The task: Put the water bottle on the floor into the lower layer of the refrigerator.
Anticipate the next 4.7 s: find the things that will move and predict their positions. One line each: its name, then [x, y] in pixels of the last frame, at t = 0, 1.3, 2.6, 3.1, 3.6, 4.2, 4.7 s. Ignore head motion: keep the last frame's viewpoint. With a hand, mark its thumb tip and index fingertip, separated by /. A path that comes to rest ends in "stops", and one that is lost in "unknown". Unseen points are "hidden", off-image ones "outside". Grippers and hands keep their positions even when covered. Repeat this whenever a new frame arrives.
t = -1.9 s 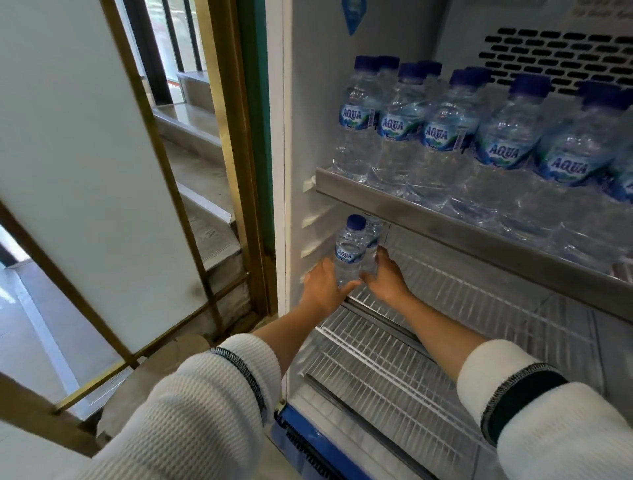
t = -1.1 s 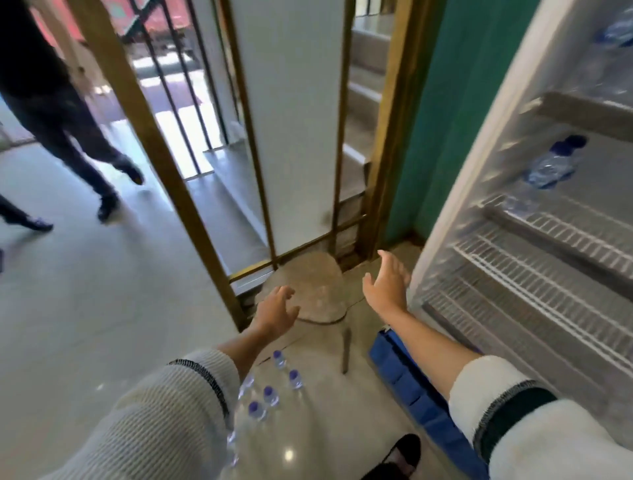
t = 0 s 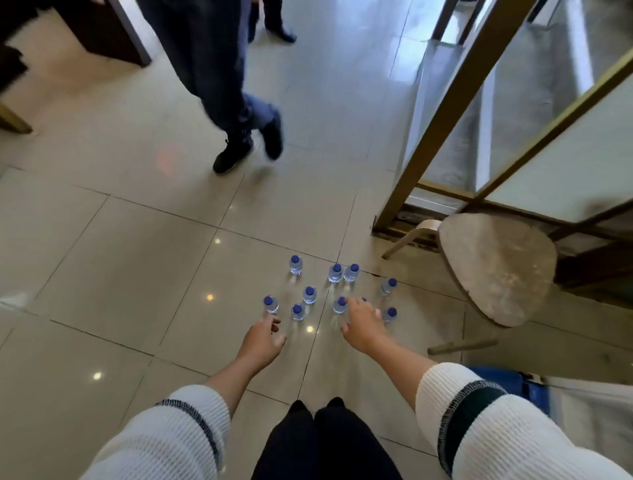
small blue-capped water bottle: [298, 313] [295, 303] outside hidden hidden hidden hidden
small blue-capped water bottle: [310, 295] [327, 296] outside hidden hidden hidden hidden
left hand: [285, 337]/[278, 325] [305, 313]/[296, 300] outside unknown
right hand: [346, 321]/[345, 302] [319, 301]/[327, 287] outside unknown

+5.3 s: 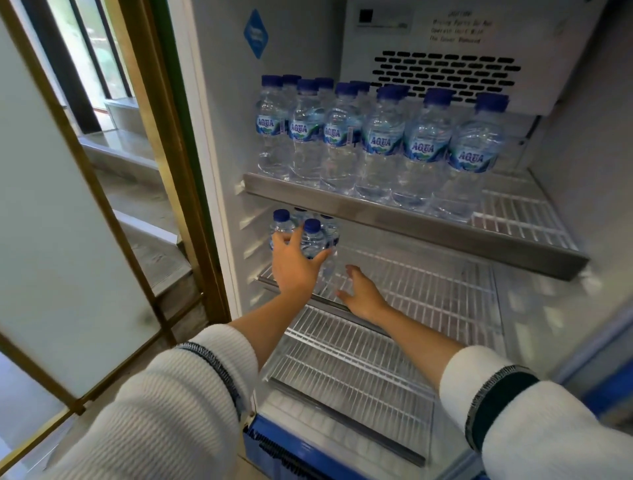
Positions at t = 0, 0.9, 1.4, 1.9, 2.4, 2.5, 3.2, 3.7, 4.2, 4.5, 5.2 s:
left hand: [332, 249]/[303, 226] [286, 333]/[276, 279] [285, 331]/[275, 281] [283, 330]/[275, 278] [279, 328]/[275, 277] [280, 329]/[274, 278] [283, 331]/[274, 279] [295, 332]/[277, 278] [298, 329]/[277, 278] [262, 368]/[241, 316] outside
right hand: [336, 289]/[349, 265] [294, 273]/[325, 263] [298, 275]/[323, 260] [297, 273]/[322, 262] [298, 270]/[322, 260] [298, 271]/[320, 260] [299, 267]/[320, 254] [296, 270]/[323, 252] [299, 271]/[328, 251] [264, 320]/[283, 281] outside

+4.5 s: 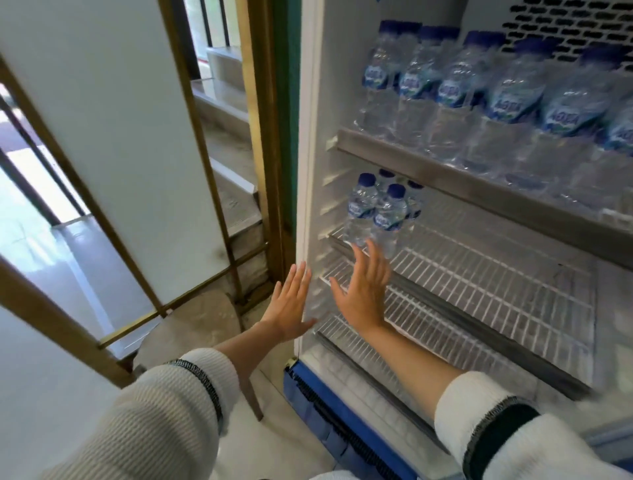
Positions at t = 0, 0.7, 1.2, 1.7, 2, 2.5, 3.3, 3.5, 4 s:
small blue-capped water bottle: hidden outside outside outside outside outside outside outside [246, 283]
small blue-capped water bottle: hidden hidden outside outside outside outside outside outside [300, 303]
left hand: [318, 319]/[308, 268] outside outside outside outside outside outside outside [264, 285]/[248, 257]
right hand: [330, 276]/[355, 243] outside/[72, 445] outside outside outside outside outside/[19, 392] [48, 346]/[67, 335] [348, 264]/[360, 265]

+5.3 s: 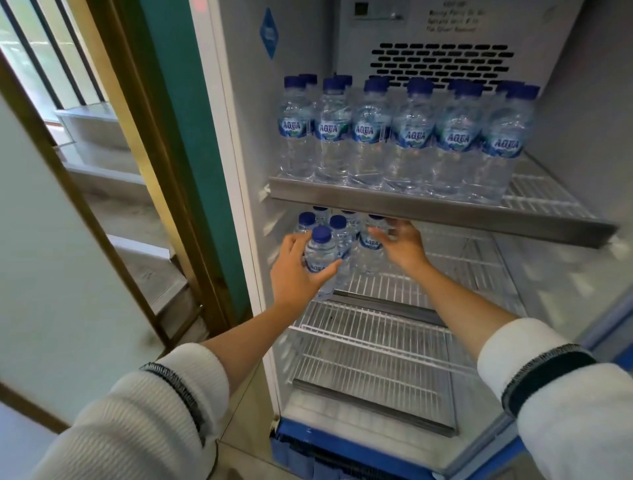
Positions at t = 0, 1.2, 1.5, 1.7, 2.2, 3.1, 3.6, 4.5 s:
small blue-capped water bottle: [321, 259] [370, 257] stops
small blue-capped water bottle: [370, 245] [380, 223] stops
left hand: [341, 259]/[315, 231] [358, 306]/[347, 257] [343, 335]/[334, 279] [340, 337]/[335, 281] [285, 382]/[258, 332] outside outside outside
right hand: [367, 229]/[381, 221] [369, 286]/[380, 271] [350, 282]/[369, 265] [353, 284]/[371, 264] [306, 355]/[309, 314] outside outside outside

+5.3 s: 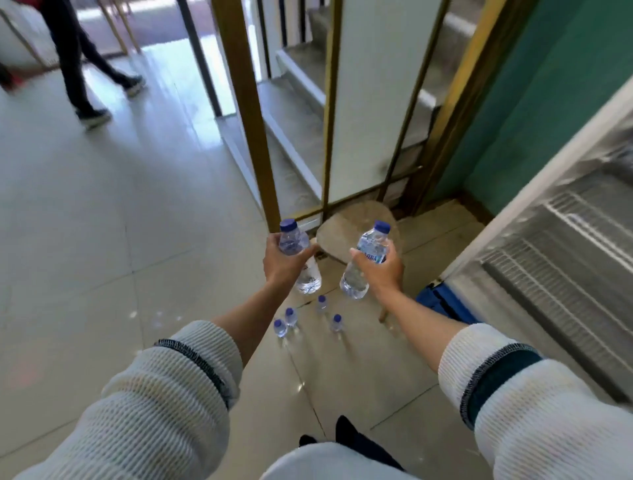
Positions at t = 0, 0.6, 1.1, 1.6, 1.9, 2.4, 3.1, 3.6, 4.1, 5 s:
small blue-capped water bottle: [299, 256] [543, 203] outside outside outside outside outside outside outside outside
small blue-capped water bottle: [365, 260] outside outside outside outside outside outside stops
left hand: [317, 247]/[291, 237] [599, 198]/[568, 178] outside outside outside outside outside outside outside outside
right hand: [353, 251]/[369, 244] outside outside outside outside outside outside outside outside outside

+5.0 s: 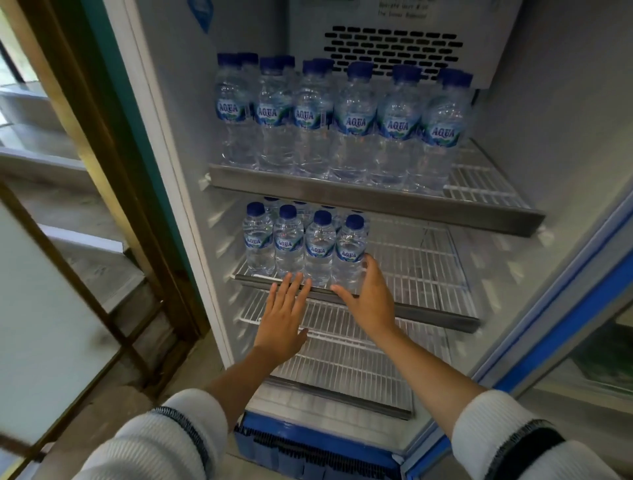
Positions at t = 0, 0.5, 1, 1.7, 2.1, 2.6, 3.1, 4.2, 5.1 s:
small blue-capped water bottle: hidden hidden outside outside outside outside outside outside [319, 271]
small blue-capped water bottle: hidden hidden outside outside outside outside outside [157, 453] [415, 260]
left hand: [308, 335]/[304, 281] [201, 408]/[180, 354] outside outside outside outside outside outside [343, 267]/[301, 243]
right hand: [331, 284]/[361, 255] [236, 362]/[237, 318] outside outside outside outside outside outside/[155, 436] [405, 253]/[432, 245]

